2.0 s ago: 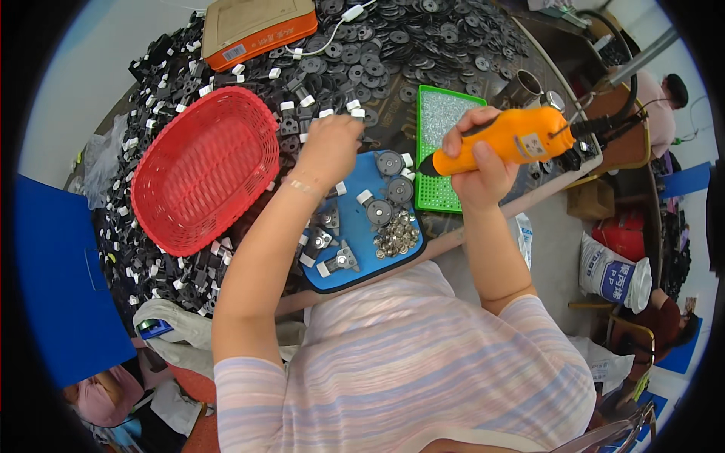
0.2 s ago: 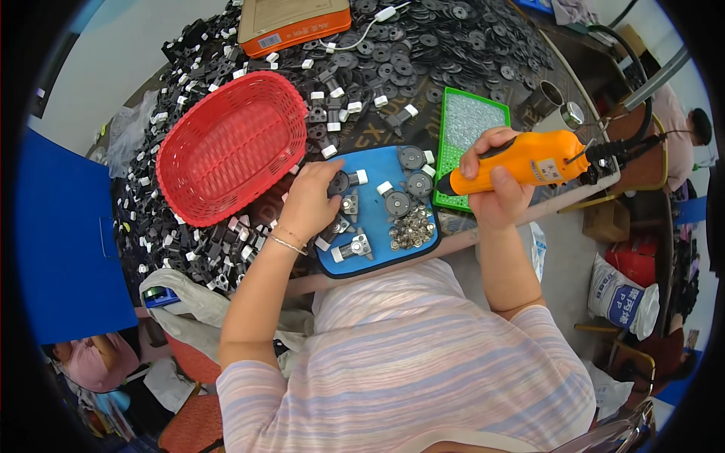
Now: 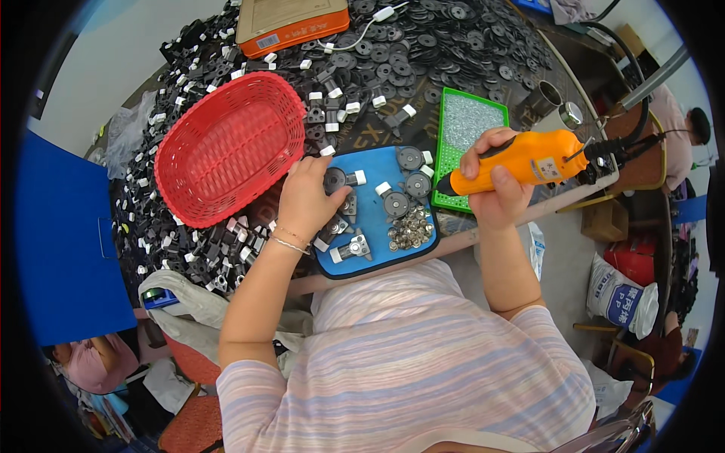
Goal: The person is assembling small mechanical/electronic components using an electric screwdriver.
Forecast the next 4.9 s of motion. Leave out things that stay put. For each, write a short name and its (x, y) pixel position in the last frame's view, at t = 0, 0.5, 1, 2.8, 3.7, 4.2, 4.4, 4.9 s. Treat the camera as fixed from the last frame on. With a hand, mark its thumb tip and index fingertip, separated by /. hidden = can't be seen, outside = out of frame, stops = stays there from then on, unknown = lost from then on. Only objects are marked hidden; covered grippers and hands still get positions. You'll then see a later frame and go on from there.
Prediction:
orange electric screwdriver: (521, 162) (514, 160) (512, 158) (418, 116) (515, 119) (509, 125) (509, 124) (528, 129)
black plastic disc: (333, 179) (335, 179) (338, 180) (366, 171) stops
left hand: (343, 192)/(332, 161) (340, 195)/(330, 166) (340, 194)/(333, 168) (371, 189)/(364, 162) (368, 187)/(360, 163) (365, 188)/(357, 162) (365, 188)/(357, 163) (368, 177)/(358, 147)
right hand: (491, 171)/(496, 138) (484, 172)/(488, 138) (481, 171)/(485, 137) (375, 134)/(381, 108) (487, 120)/(489, 99) (478, 124)/(488, 107) (478, 123)/(487, 105) (502, 127)/(506, 108)

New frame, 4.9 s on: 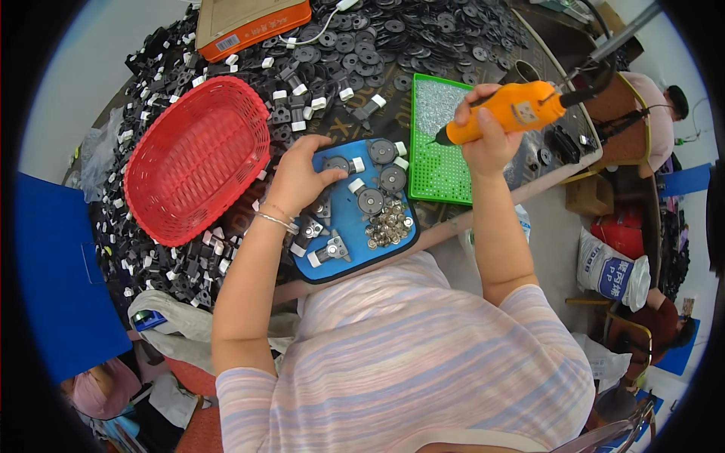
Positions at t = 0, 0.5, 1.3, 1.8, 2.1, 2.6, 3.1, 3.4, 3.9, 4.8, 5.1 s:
orange electric screwdriver: (506, 112) (523, 143) (522, 144) (519, 163) (513, 172) (521, 166) (529, 167) (527, 172) (524, 173) hidden hidden
black plastic disc: hidden hidden hidden hidden hidden hidden (299, 167) (295, 184) (309, 203) (319, 207) (321, 206)
black plastic disc: hidden hidden hidden hidden hidden (310, 184) (327, 175) (344, 198) stops
left hand: (340, 173)/(327, 142) (363, 85)/(365, 48) (353, 35)/(357, 29) (333, 107)/(355, 91) (309, 151)/(336, 133) (289, 157)/(307, 112) (310, 189)/(311, 140) (315, 209)/(309, 165) (303, 222)/(304, 185) (312, 218)/(322, 190) (321, 221)/(325, 192)
right hand: (477, 111)/(481, 90) (500, 153)/(498, 124) (493, 152)/(494, 127) (489, 176)/(491, 146) (484, 186)/(482, 154) (496, 173)/(500, 142) (507, 175)/(509, 143) (503, 182)/(507, 147) (502, 184)/(504, 147) unknown

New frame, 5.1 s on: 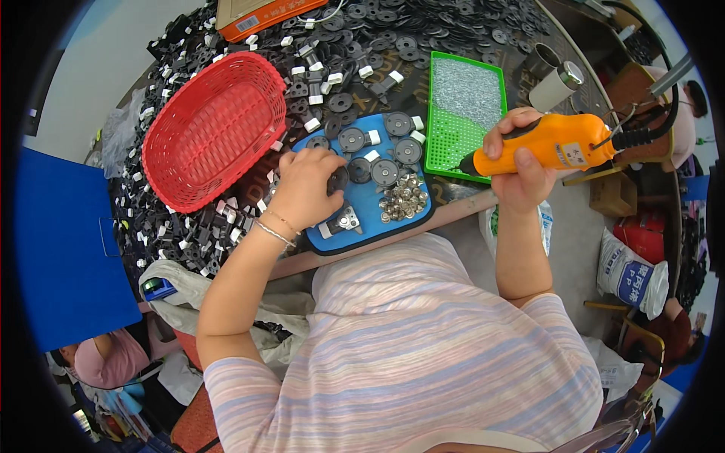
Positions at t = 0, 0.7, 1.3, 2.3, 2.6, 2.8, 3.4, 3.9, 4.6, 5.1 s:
orange electric screwdriver: hidden (526, 124) (380, 103) (439, 86) (522, 104) (523, 105) (514, 108) (525, 112) (416, 155) (366, 165)
black plastic disc: (359, 170) (359, 170) (359, 170) (359, 170) (361, 170) (362, 170) (330, 194) (345, 218) stops
left hand: (336, 194)/(342, 165) (341, 189)/(326, 163) (345, 191)/(331, 166) (349, 190)/(340, 158) (359, 181)/(364, 159) (358, 181)/(358, 166) (322, 214)/(328, 201) (346, 239)/(345, 233) (358, 234)/(342, 208) (359, 234)/(345, 212)

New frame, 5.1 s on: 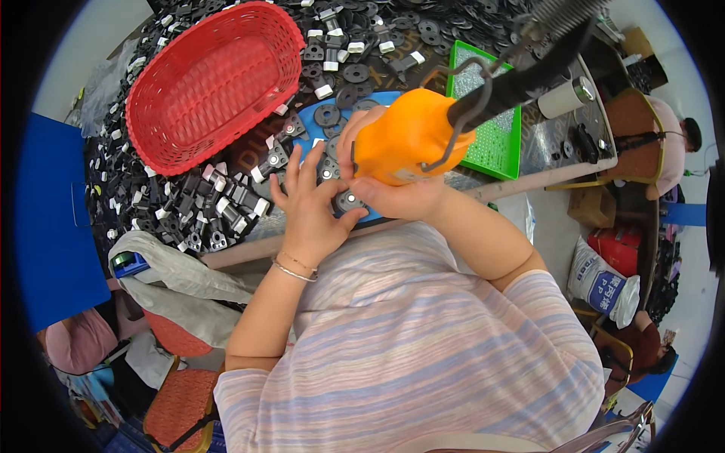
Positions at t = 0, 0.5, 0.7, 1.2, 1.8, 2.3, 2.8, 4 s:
orange electric screwdriver: (408, 138) (533, 96) (555, 93) (546, 112) (545, 110) (547, 111) (566, 126) (509, 105)
black plastic disc: (349, 199) (351, 197) (354, 197) (372, 193) stops
black plastic disc: (327, 116) (327, 116) (327, 116) (327, 116) (327, 116) (326, 115) (299, 147) (328, 173)
left hand: (360, 214)/(348, 189) (360, 214)/(348, 188) (363, 211)/(347, 187) (366, 207)/(342, 173) (326, 180)/(307, 151) (325, 124)/(319, 107) (309, 144)/(308, 135) (343, 182)/(317, 165)
right hand: (345, 194)/(348, 152) (519, 124)/(489, 74) (538, 96)/(533, 63) (523, 109)/(526, 85) (522, 105)/(523, 85) (530, 106)/(530, 87) (559, 130)/(547, 95) (486, 123)/(461, 76)

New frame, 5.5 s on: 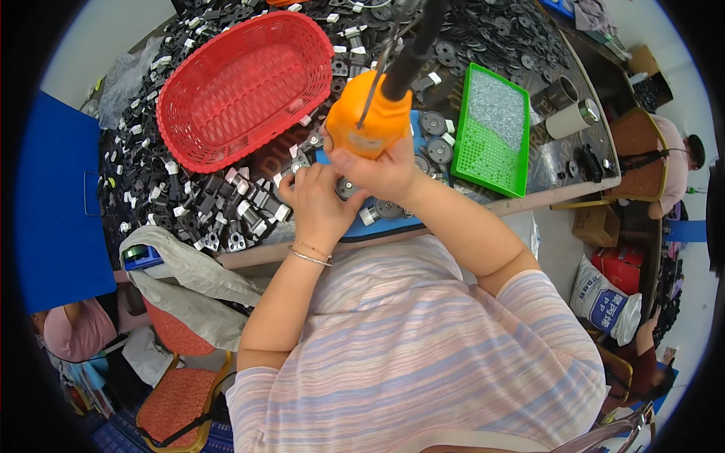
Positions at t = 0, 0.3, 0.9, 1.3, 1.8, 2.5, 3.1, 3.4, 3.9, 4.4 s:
orange electric screwdriver: (369, 117) (378, 108) (564, 120) (565, 135) (552, 133) (566, 130) (506, 111) (476, 100) (357, 78) (299, 93)
black plastic disc: (371, 107) (371, 107) (371, 107) (360, 109) (346, 112) (293, 197) (296, 166) (297, 164) (304, 166) (304, 167)
left hand: (365, 192)/(342, 176) (364, 192)/(341, 178) (362, 147)/(360, 129) (356, 111)/(364, 98) (343, 130)/(351, 96) (296, 213)/(286, 184) (295, 181)/(289, 155) (297, 177)/(292, 150) (311, 177)/(295, 156) (315, 178)/(299, 159)
right hand: (329, 158)/(330, 108) (350, 146)/(336, 102) (545, 123)/(555, 87) (543, 132)/(547, 110) (528, 126)/(531, 113) (559, 127)/(553, 106) (489, 119)/(471, 93) (450, 113)/(432, 85) (312, 105)/(309, 78) (263, 126)/(262, 100)

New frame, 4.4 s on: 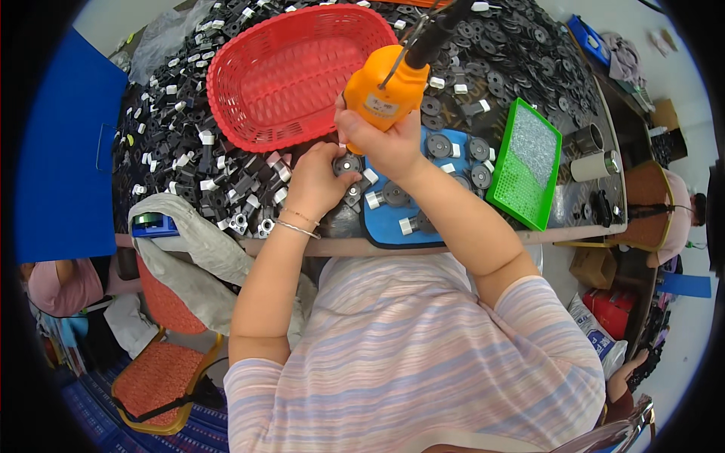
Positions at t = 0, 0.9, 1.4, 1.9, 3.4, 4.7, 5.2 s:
orange electric screwdriver: (382, 95) (590, 166) (583, 165) (578, 159) (568, 154) (444, 73) (422, 70)
black plastic disc: hidden (336, 165) (337, 164) (360, 155) (367, 139) stops
left hand: (357, 179)/(342, 157) (351, 177)/(340, 152) (344, 173)/(334, 147) (370, 164)/(366, 136) (363, 157)/(364, 150) (377, 153)/(364, 127) (378, 156)/(366, 130)
right hand: (337, 119)/(341, 91) (579, 157)/(577, 141) (567, 153)/(570, 142) (561, 148)/(563, 140) (541, 149)/(543, 127) (400, 78)/(407, 59) (376, 79)/(384, 63)

